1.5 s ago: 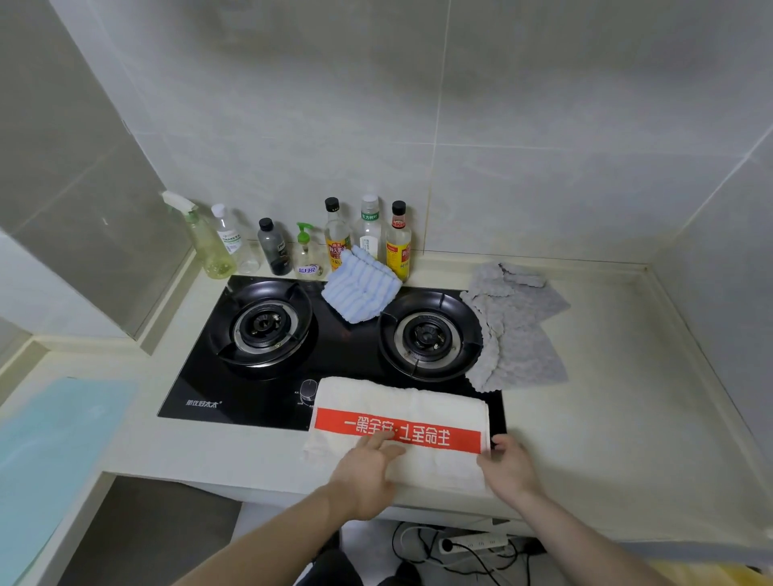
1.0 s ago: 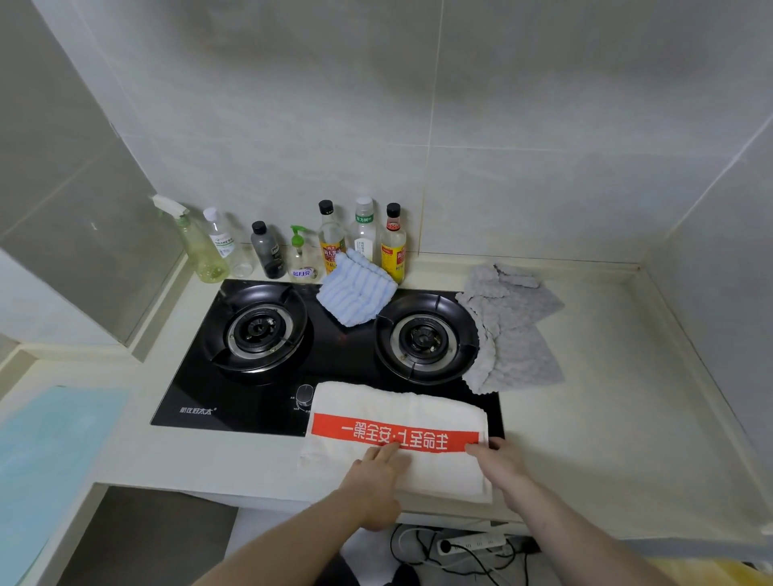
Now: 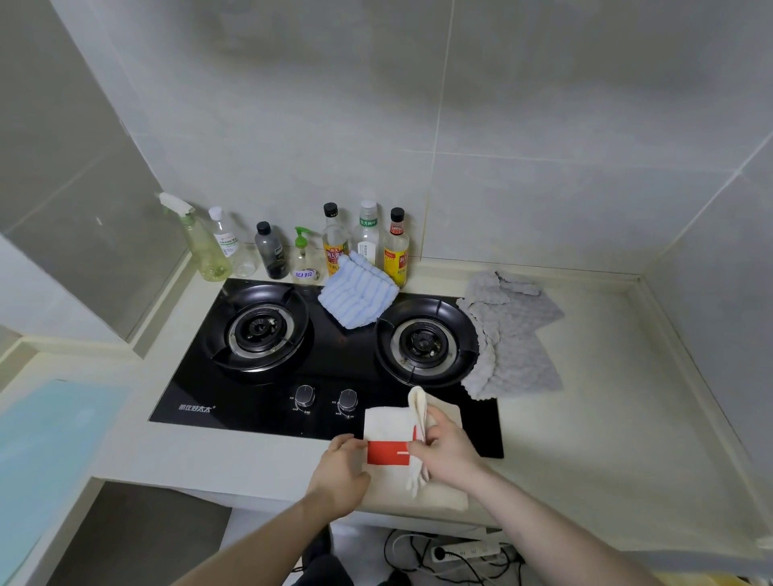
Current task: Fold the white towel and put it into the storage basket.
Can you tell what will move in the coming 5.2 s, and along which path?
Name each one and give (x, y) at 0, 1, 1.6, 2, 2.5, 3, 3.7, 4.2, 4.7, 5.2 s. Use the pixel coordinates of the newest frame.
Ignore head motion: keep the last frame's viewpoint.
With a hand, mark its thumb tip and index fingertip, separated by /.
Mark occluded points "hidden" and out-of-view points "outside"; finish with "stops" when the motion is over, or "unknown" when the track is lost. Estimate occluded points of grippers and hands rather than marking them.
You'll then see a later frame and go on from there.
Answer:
white towel with red printed stripe: (408, 459) (412, 457) (415, 465) (418, 457) (422, 454) (421, 462) (420, 467) (421, 466) (418, 476) (293, 540)
left hand: (360, 475)/(364, 444) (393, 428)/(366, 417) (398, 437)/(384, 428) (389, 426)/(389, 417) (378, 451)/(390, 441) (374, 483)/(390, 473) (393, 472)/(374, 436) (395, 477)/(380, 438) (392, 492)/(373, 467) (247, 560)/(236, 535)
right hand: (411, 445)/(410, 417) (442, 427)/(457, 417) (439, 433)/(439, 429) (455, 443)/(455, 426) (447, 462)/(457, 449) (452, 490)/(453, 476) (448, 475)/(447, 470) (446, 478)/(450, 473) (444, 489)/(465, 463) (331, 546)/(336, 511)

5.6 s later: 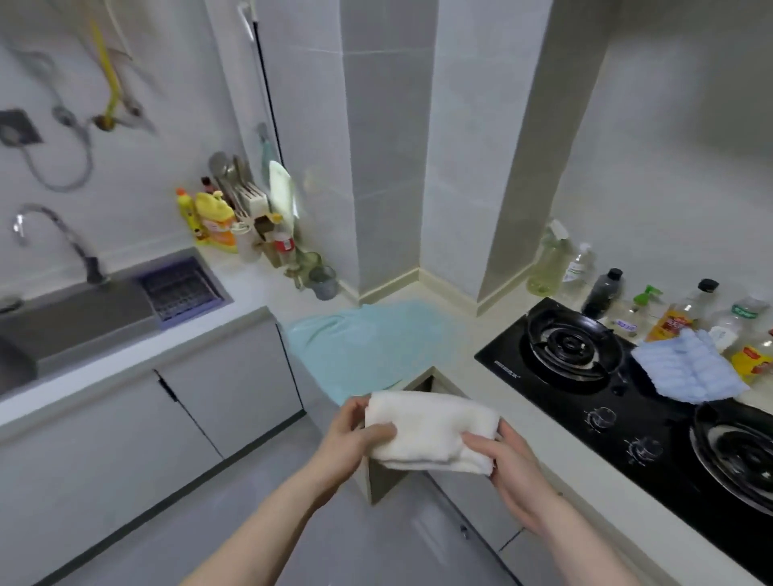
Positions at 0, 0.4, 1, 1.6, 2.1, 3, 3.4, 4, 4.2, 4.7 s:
white towel with red printed stripe: (430, 431) (196, 414) outside outside outside outside outside outside outside outside
left hand: (393, 435)/(384, 411) (171, 422)/(163, 409) outside outside outside outside outside outside outside outside
right hand: (463, 443)/(462, 416) (259, 408)/(263, 386) (66, 359)/(69, 348) outside outside outside outside outside outside outside

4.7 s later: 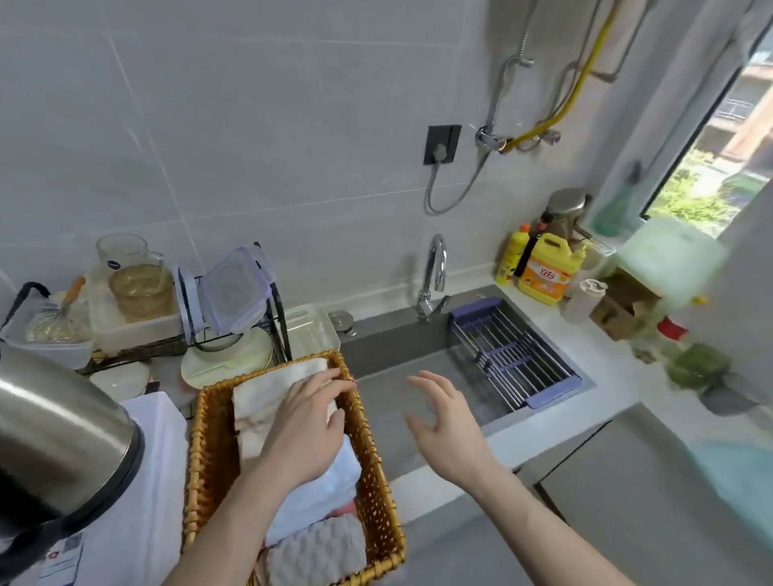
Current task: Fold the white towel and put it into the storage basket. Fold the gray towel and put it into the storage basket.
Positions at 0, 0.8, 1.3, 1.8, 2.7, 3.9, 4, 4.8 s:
left hand: (337, 402)/(356, 379) outside unknown
right hand: (410, 415)/(407, 380) outside unknown

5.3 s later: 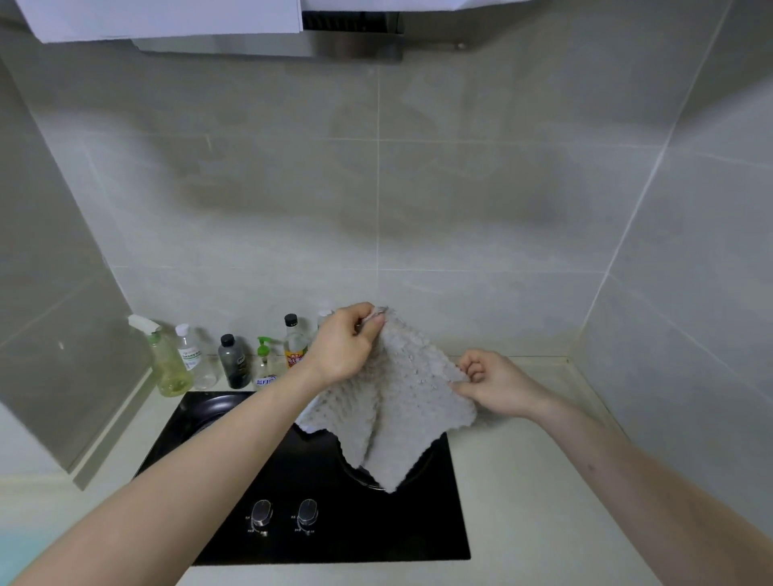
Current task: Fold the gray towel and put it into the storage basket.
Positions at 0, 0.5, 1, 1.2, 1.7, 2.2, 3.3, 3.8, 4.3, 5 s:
gray textured towel: (393, 399) (408, 452) outside outside (407, 575) (409, 574) (410, 568) (373, 576) (359, 578) outside
left hand: (380, 315)/(368, 338) (349, 437)/(341, 452) outside (336, 569)/outside (330, 543)/(333, 547) outside/(355, 553) outside/(362, 546) outside/(332, 571) (330, 571)/(326, 554) (355, 560)/(347, 551)
right hand: (453, 389)/(462, 382) (469, 458)/(470, 461) outside (472, 563)/(462, 562) (459, 526)/(454, 522) (458, 556)/(474, 549) (443, 527)/(442, 522) (379, 549)/(365, 534) (363, 578)/(356, 558) (387, 558)/(389, 541)

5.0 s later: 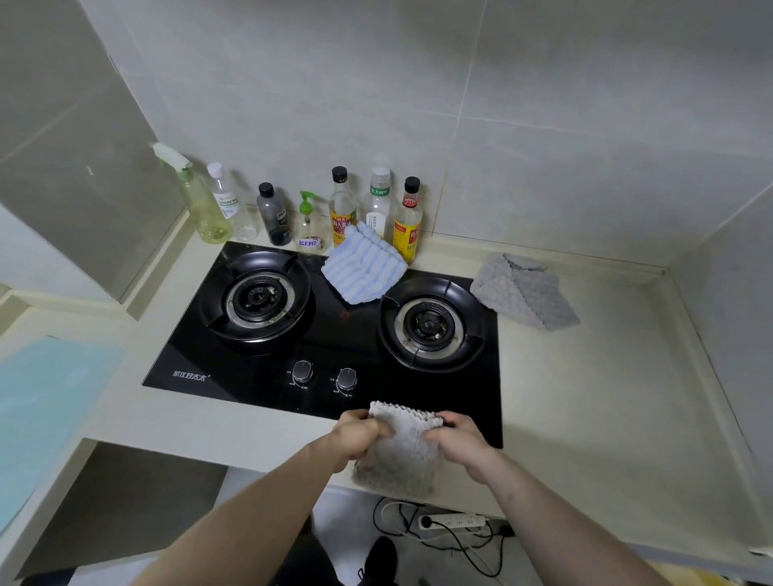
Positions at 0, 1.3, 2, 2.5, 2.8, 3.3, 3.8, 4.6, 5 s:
gray textured towel: (400, 449) (406, 447) (398, 447) (242, 500) outside hidden hidden hidden hidden
left hand: (391, 433)/(384, 423) (388, 469)/(391, 452) (375, 450)/(369, 445) (238, 491)/(220, 483) outside outside unknown
right hand: (422, 436)/(425, 422) (430, 462)/(423, 456) (416, 452)/(432, 433) (306, 480)/(299, 451) (131, 562)/(133, 519) outside unknown

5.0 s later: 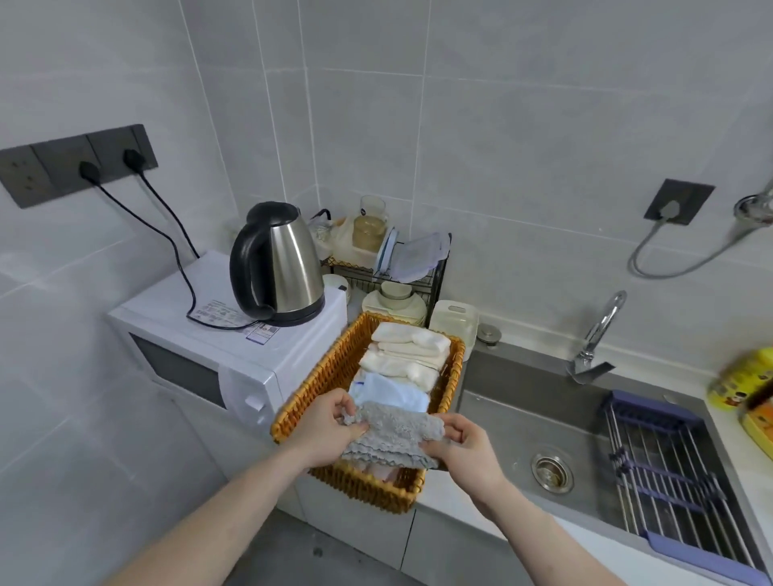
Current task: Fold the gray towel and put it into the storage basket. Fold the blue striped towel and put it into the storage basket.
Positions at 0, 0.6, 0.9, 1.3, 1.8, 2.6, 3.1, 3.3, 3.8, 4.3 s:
gray textured towel: (393, 436) (396, 343) (398, 341) (398, 348) (398, 342) (434, 411) hidden hidden hidden hidden
left hand: (369, 421)/(352, 416) (381, 338)/(378, 329) (387, 340)/(384, 332) (389, 355)/(399, 352) (383, 346)/(397, 342) outside unknown
right hand: (422, 449)/(427, 426) (420, 358)/(439, 353) (420, 358)/(437, 351) (425, 365)/(433, 359) (428, 344)/(440, 341) outside unknown

